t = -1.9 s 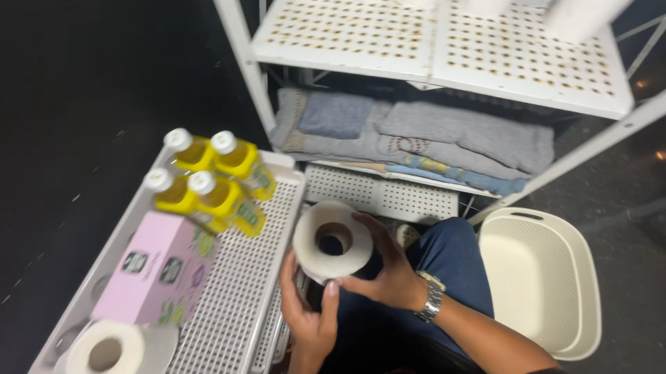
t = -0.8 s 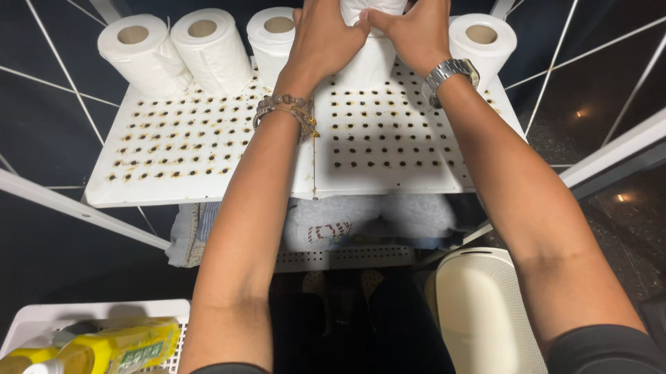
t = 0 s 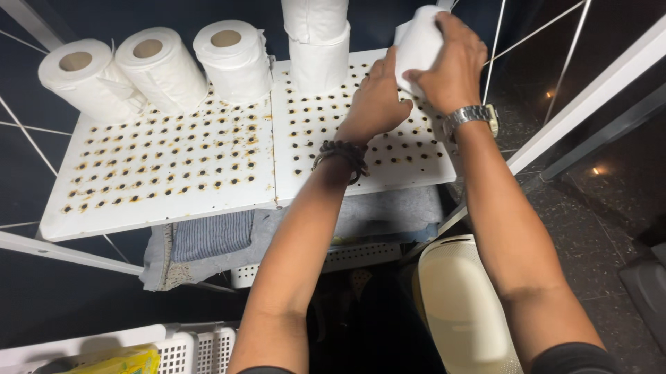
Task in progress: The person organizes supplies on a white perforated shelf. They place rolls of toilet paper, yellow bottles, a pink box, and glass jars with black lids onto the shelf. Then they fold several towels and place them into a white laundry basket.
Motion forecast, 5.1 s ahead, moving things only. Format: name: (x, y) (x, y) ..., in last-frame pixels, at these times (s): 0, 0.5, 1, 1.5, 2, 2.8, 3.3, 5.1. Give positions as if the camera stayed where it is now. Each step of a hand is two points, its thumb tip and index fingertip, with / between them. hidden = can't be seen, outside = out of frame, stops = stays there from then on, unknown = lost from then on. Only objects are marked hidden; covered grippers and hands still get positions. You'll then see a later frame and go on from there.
white toilet paper roll: (421, 50) (396, 41) (392, 55) stops
left hand: (409, 108)/(398, 49) (398, 110)/(402, 105) outside outside outside outside outside (432, 43)/(409, 17)
right hand: (403, 83)/(439, 17) (391, 78)/(388, 36) outside outside outside outside outside/(413, 331) (444, 25)/(466, 28)

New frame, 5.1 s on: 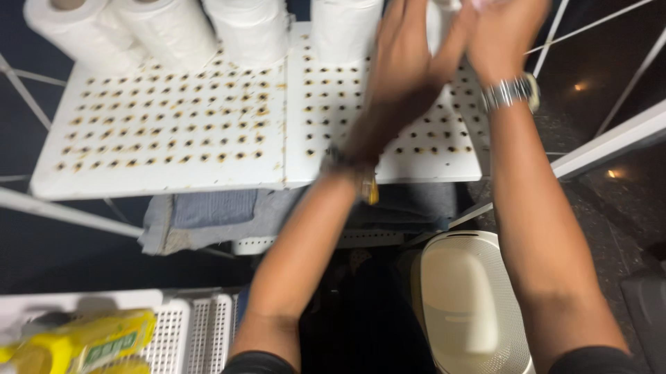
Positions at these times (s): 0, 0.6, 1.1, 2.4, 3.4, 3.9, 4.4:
yellow bottle with white cap: outside outside outside (245, 350) (505, 41) (489, 31) hidden
left hand: (467, 17)/outside outside/(275, 361) (284, 370)/(277, 352) (257, 342)/(203, 338) (539, 37)/(494, 25) (515, 63)/(490, 49) (185, 370)/outside
right hand: outside/(508, 2) outside (279, 369)/(286, 363) (260, 365)/(283, 314) (493, 49)/(538, 17) (436, 55)/(471, 57) (194, 334)/(188, 293)

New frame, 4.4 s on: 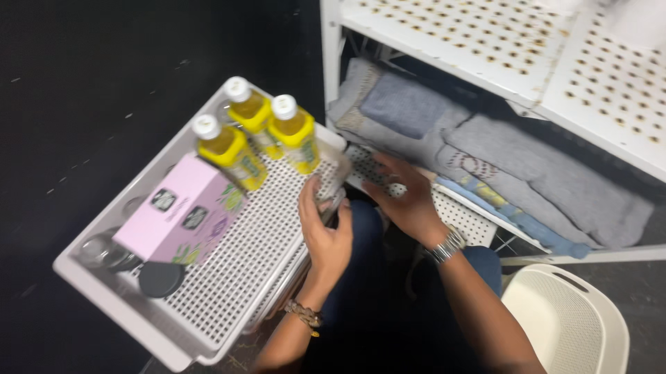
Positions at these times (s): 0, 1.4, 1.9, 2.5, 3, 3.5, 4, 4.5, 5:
yellow bottle with white cap: (295, 135) outside outside outside outside stops
yellow bottle with white cap: (253, 116) (253, 116) (253, 116) (253, 116) (253, 116) (253, 116) (261, 114) (481, 81) outside
left hand: (347, 206)/(318, 183) outside outside outside (535, 117)/(522, 85) (289, 159)/(256, 157) (269, 140)/(255, 141) (483, 151)/(436, 78) outside
right hand: (367, 187)/(377, 157) outside outside outside (618, 127)/(630, 120) (269, 144)/(280, 90) (251, 141)/(257, 105) (442, 113)/(487, 94) outside

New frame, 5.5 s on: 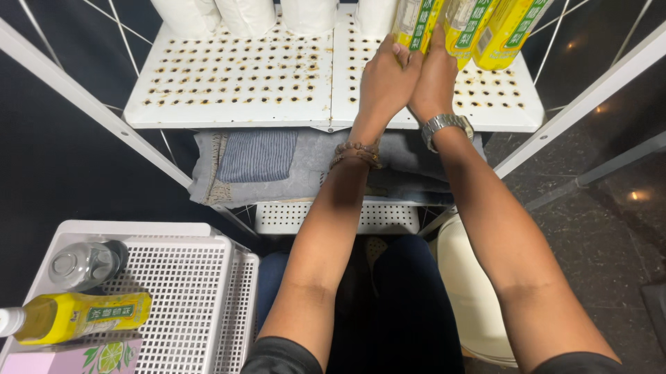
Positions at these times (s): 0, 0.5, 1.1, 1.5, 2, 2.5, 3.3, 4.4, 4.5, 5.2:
yellow bottle with white cap: (418, 25) (412, 36) (411, 45) stops
yellow bottle with white cap: (79, 316) (79, 316) (79, 316) (81, 305) (129, 257) (341, 73) (367, 56) hidden hidden hidden
left hand: (417, 55)/(399, 41) (410, 62)/(382, 31) (194, 292)/(141, 299) (127, 318)/(98, 339) (177, 296)/(96, 302) (328, 113)/(304, 58) (378, 54)/(366, 41) (275, 365)/(265, 352) outside outside
right hand: (409, 50)/(440, 22) (399, 50)/(426, 21) (219, 251)/(216, 237) (98, 350)/(64, 293) (112, 304)/(119, 274) (311, 93)/(344, 90) (385, 75)/(386, 61) (410, 339)/(424, 344) (356, 283)/(373, 278) (148, 340)/(47, 335)

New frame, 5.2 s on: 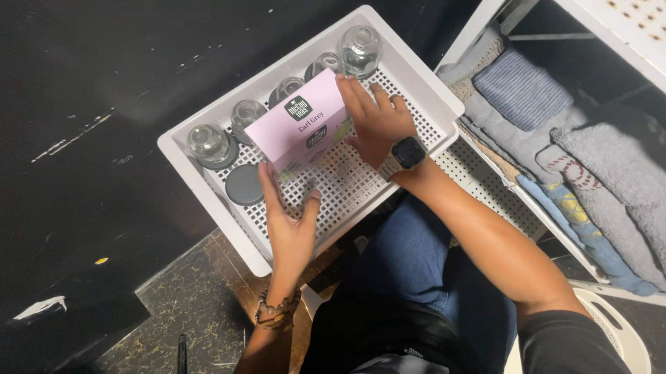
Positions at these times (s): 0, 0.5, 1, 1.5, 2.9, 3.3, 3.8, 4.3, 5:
pink Earl Grey tea box: (303, 124) (314, 139) (638, 121) outside hidden hidden hidden hidden outside
round black lid: (246, 185) (246, 185) (246, 185) (246, 185) (246, 185) (246, 185) (241, 187) (320, 172) outside
left hand: (319, 197)/(259, 171) (334, 208)/(279, 186) (572, 179)/(561, 116) outside unknown
right hand: (350, 150)/(340, 84) (359, 150)/(371, 112) (660, 179)/outside outside (516, 156)/(531, 142) (388, 160)/(392, 139) (270, 225)/(247, 182) (313, 206)/(317, 168) (641, 11)/outside

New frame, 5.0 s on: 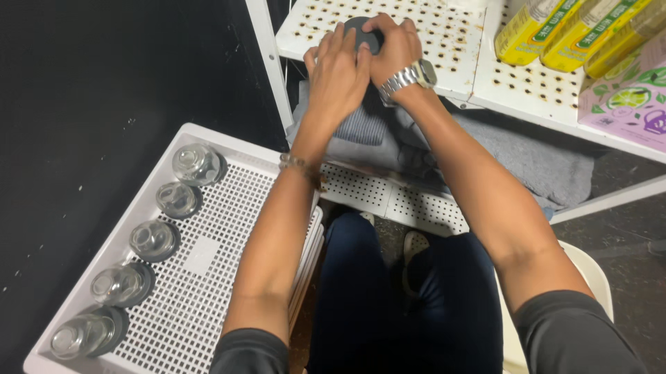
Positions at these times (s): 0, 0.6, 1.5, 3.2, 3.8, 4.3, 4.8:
round black lid: (362, 35) outside (329, 7) stops
clear glass jar: (197, 164) (197, 164) (197, 164) outside outside outside outside
left hand: (368, 49)/(357, 31) (333, 26)/outside (332, 42)/(328, 32) (322, 20)/outside outside (240, 115)/(241, 126) (209, 181)/(211, 168)
right hand: (366, 48)/(361, 31) (331, 21)/outside (337, 9)/(338, 16) (320, 18)/outside outside (280, 81)/(278, 81) (197, 199)/(198, 172)

